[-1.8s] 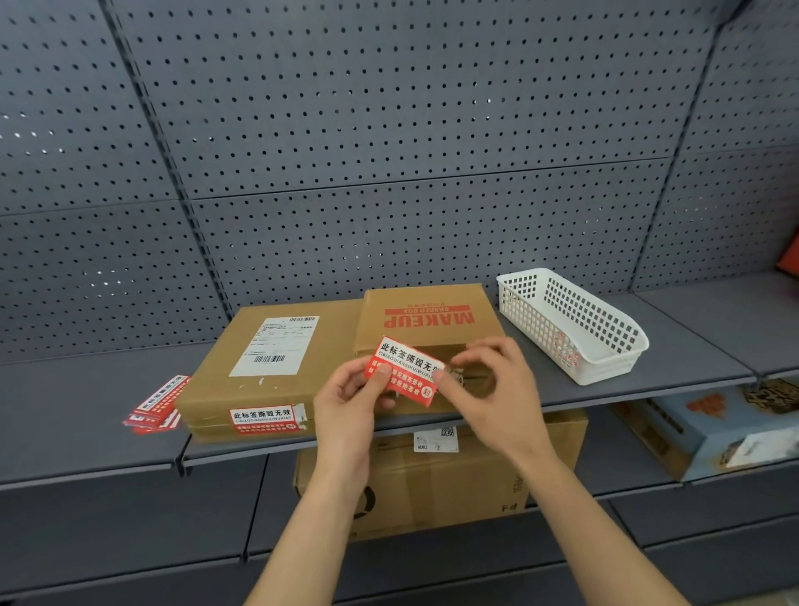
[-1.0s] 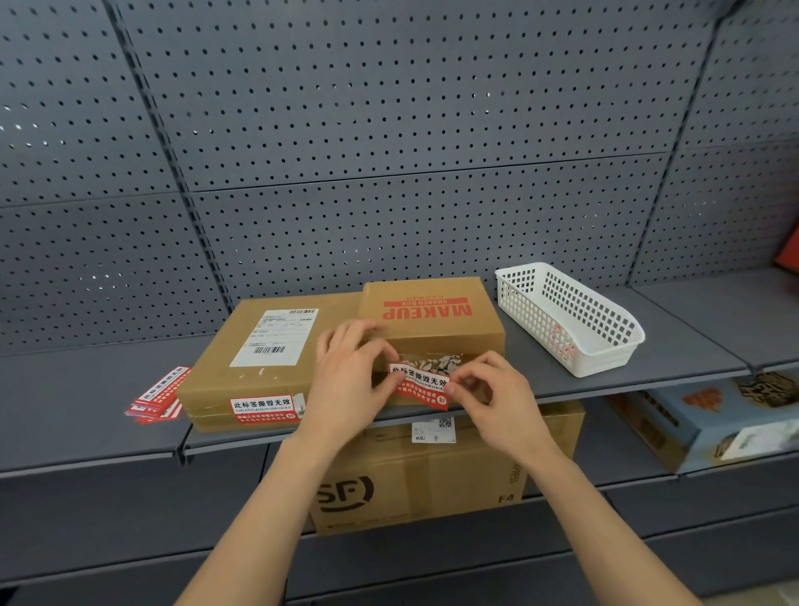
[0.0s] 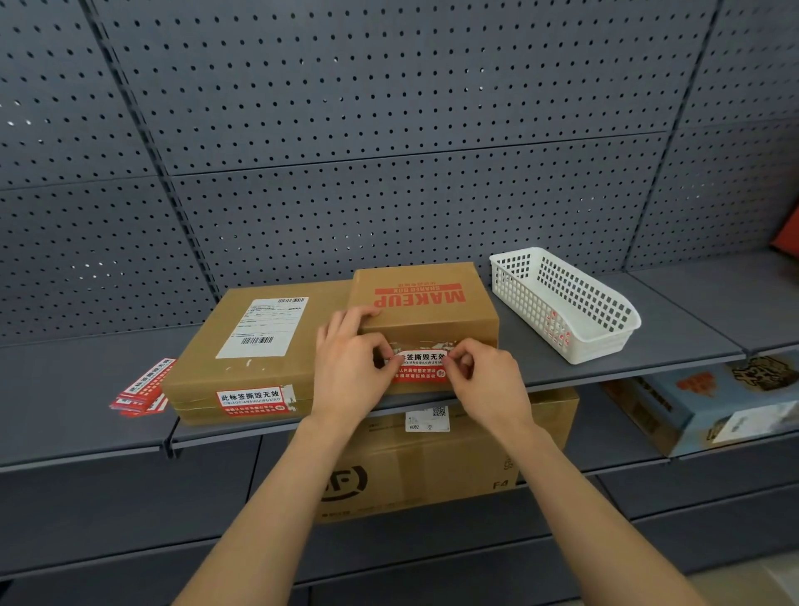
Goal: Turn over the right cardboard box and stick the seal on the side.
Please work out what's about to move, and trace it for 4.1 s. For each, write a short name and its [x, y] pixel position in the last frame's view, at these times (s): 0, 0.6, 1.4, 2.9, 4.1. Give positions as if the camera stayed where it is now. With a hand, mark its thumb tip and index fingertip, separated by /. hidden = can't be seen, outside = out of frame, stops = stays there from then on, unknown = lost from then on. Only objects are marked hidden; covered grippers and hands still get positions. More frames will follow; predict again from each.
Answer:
left hand: [403, 358]/[390, 361] [401, 358]/[388, 362] [418, 357]/[381, 304] [398, 347]/[384, 306] [413, 357]/[385, 311]
right hand: [447, 357]/[451, 364] [446, 352]/[449, 360] [417, 354]/[461, 291] [442, 339]/[458, 297] [421, 354]/[459, 299]

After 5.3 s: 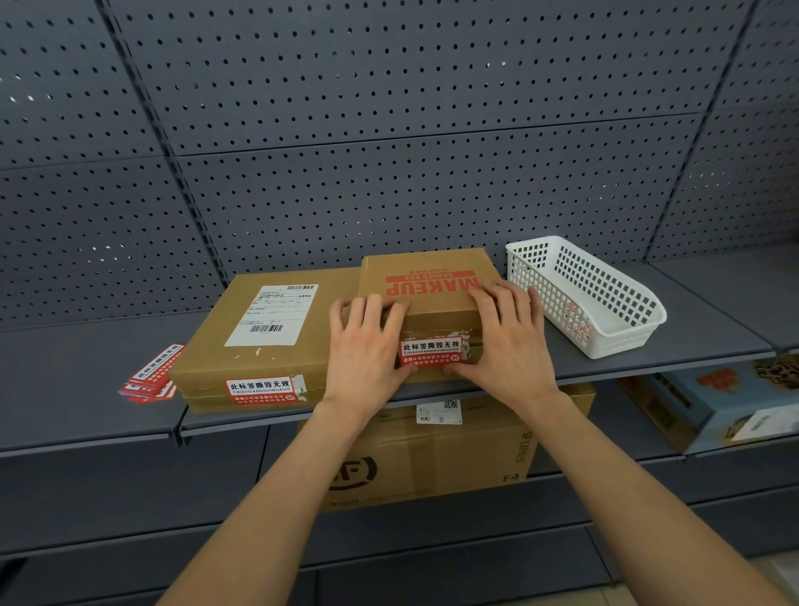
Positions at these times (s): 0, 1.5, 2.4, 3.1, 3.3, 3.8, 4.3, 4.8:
left hand: [418, 363]/[395, 300] [405, 358]/[394, 296] [402, 339]/[398, 295] [402, 352]/[395, 295] [407, 362]/[394, 297] [407, 360]/[395, 298] [402, 335]/[398, 295] [419, 356]/[395, 299]
right hand: [443, 367]/[479, 290] [453, 353]/[479, 287] [461, 333]/[480, 288] [448, 360]/[479, 289] [454, 364]/[480, 291] [456, 365]/[479, 290] [461, 329]/[479, 288] [439, 360]/[478, 292]

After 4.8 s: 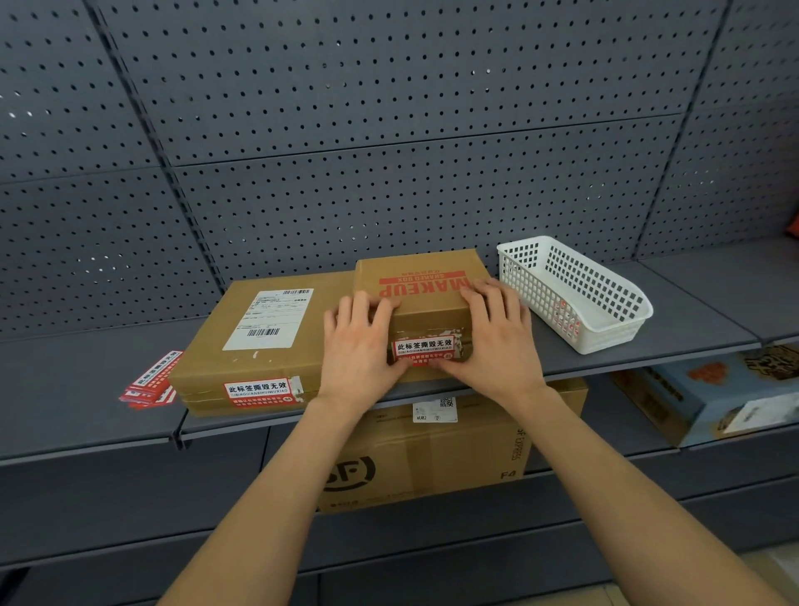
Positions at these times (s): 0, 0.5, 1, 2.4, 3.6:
cardboard box with red MAKEUP print: [424, 309] [424, 309] [424, 309] [441, 255] [438, 325]
left hand: [413, 355]/[389, 300] [406, 362]/[386, 303] [403, 342]/[390, 298] [329, 254]/[362, 279] [185, 349]/[173, 322]
right hand: [432, 358]/[469, 292] [438, 365]/[470, 292] [444, 334]/[469, 290] [544, 221]/[512, 253] [512, 301]/[508, 291]

